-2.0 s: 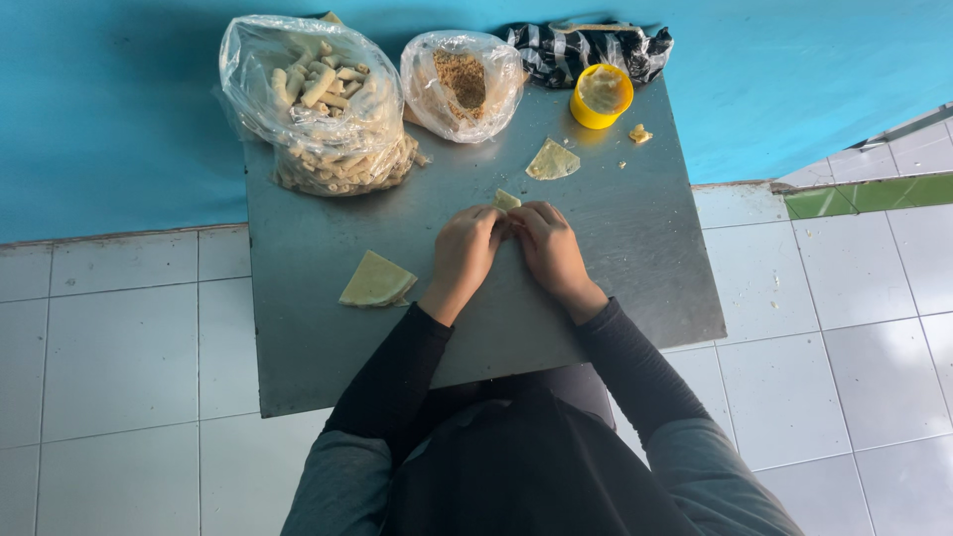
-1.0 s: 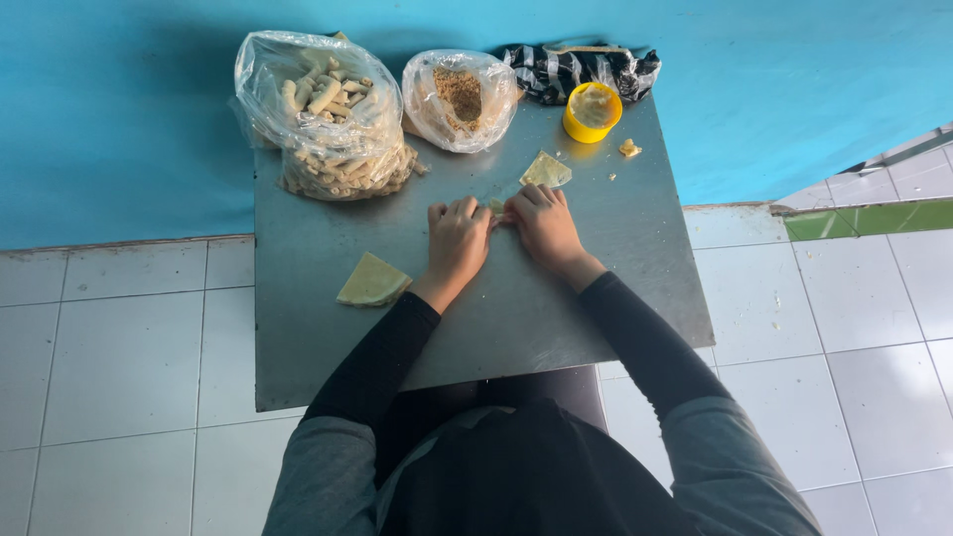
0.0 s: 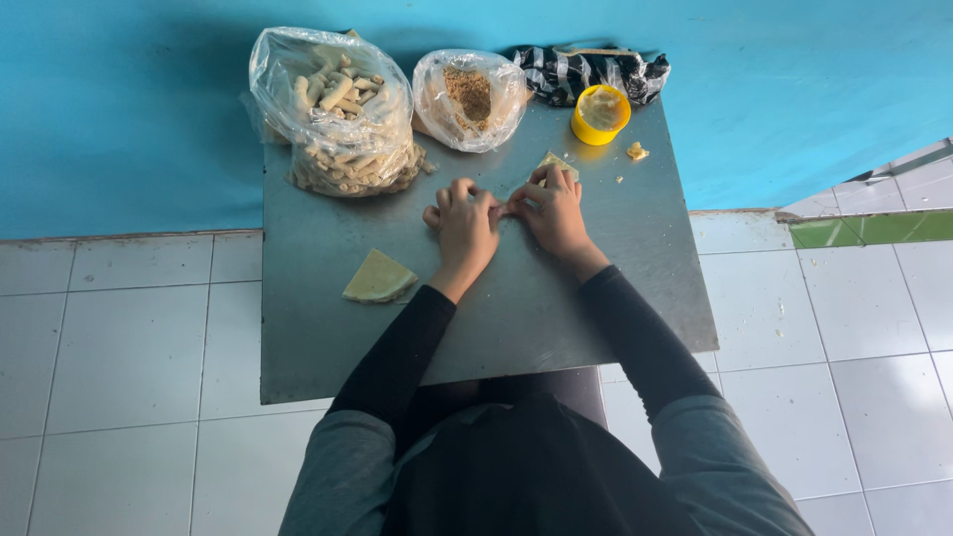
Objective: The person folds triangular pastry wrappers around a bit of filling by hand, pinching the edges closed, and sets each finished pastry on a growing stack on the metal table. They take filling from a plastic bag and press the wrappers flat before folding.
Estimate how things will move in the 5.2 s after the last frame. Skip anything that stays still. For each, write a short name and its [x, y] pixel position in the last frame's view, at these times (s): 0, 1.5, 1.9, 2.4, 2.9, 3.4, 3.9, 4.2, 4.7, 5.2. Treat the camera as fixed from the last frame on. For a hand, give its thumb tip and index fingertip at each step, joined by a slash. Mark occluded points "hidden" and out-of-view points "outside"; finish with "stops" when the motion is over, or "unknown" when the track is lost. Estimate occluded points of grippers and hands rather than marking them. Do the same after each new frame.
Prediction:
triangular pastry wrapper: [555, 165] [555, 165] [494, 210] stops
small clear plastic spoon: hidden hidden [469, 103] [474, 103] [491, 163] [507, 221] [526, 214] [495, 92] [460, 106] [460, 106]
left hand: [493, 217]/[492, 213] [463, 204]/[445, 195] [473, 215]/[466, 214] [468, 211]/[463, 202] [471, 211]/[464, 200] [474, 213]/[468, 202] [475, 215]/[474, 203] [485, 212]/[480, 203] stops
right hand: [510, 210]/[514, 201] [479, 154]/[485, 111] [447, 101]/[448, 83] [494, 79]/[489, 85] [560, 109]/[545, 113] [539, 212]/[530, 212] [548, 220]/[543, 218] [527, 103]/[518, 93] [512, 217]/[520, 204] [512, 210]/[515, 206]

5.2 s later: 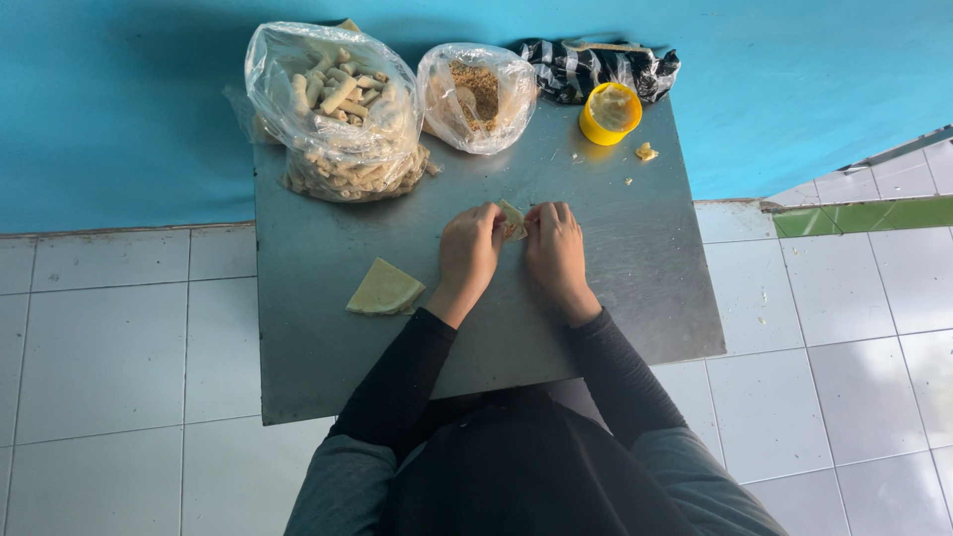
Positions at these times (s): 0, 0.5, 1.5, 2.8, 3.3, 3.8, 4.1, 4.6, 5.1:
triangular pastry wrapper: [511, 222] [504, 220] [508, 233] [506, 222] [504, 191] hidden hidden hidden hidden
stack of triangular pastry wrappers: [384, 290] [384, 290] [384, 290] [384, 290] [384, 290] [384, 290] [389, 290] [356, 253] [507, 196]
left hand: [503, 226]/[499, 219] [494, 223]/[497, 214] [503, 229]/[503, 229] [498, 224]/[486, 223] [493, 173]/[476, 166] [371, 279]/[352, 270] [380, 304]/[351, 294] [343, 266]/[330, 249] [494, 201]/[508, 194]
right hand: [529, 221]/[533, 217] [514, 234]/[506, 221] [510, 226]/[509, 219] [514, 216]/[524, 208] [505, 170]/[522, 168] [489, 160]/[489, 151] [345, 109]/[364, 47] [490, 225]/[483, 212] [517, 234]/[517, 208]

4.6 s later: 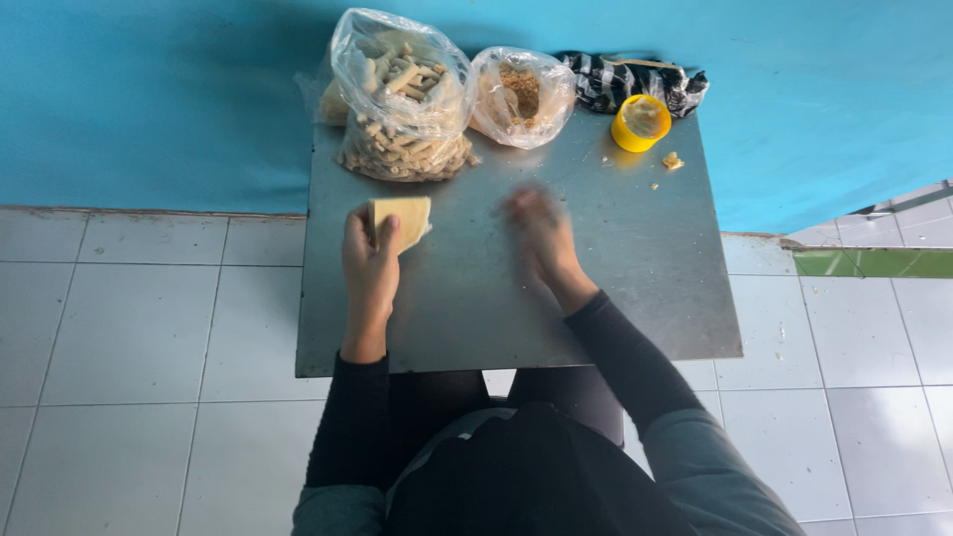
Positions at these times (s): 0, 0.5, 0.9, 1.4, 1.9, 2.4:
stack of triangular pastry wrappers: [401, 222] [546, 184] [544, 184] [545, 188] [538, 189] [530, 186]
triangular pastry wrapper: hidden hidden hidden hidden [641, 147] [596, 166]
left hand: [394, 221]/[383, 208] [532, 181]/[545, 178] [550, 204]/[554, 178] [552, 196]/[552, 183] [533, 183]/[538, 181] [526, 182]/[529, 175]
right hand: [529, 197]/[523, 186] [554, 207]/[556, 182] [563, 202]/[558, 188] [561, 199]/[558, 191] [637, 149]/[639, 144] [598, 182]/[597, 175]

